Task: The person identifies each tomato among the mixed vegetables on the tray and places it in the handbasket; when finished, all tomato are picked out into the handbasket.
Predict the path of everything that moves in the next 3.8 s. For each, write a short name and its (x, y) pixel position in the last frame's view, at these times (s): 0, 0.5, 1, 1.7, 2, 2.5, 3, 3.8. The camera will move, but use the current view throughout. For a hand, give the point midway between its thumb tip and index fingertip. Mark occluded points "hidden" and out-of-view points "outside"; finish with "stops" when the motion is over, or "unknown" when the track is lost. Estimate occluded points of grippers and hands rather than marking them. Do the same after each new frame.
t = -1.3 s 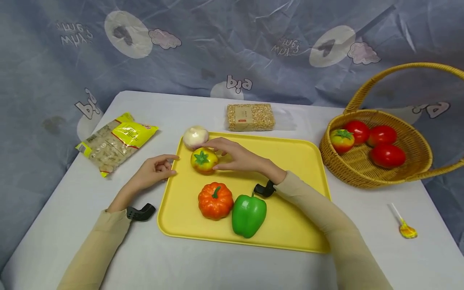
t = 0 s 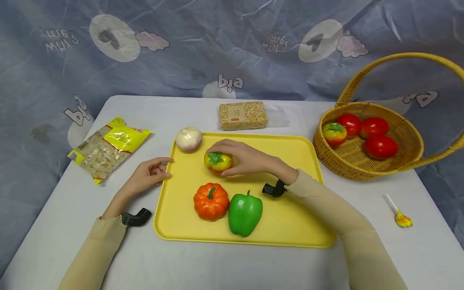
yellow-red tomato with green leaves: (218, 161) (240, 155) (271, 152) (319, 150) (339, 146) (358, 142) (356, 145) (356, 146)
right hand: (219, 165) (242, 159) (273, 155) (323, 153) (344, 148) (362, 139) (359, 143) (359, 144)

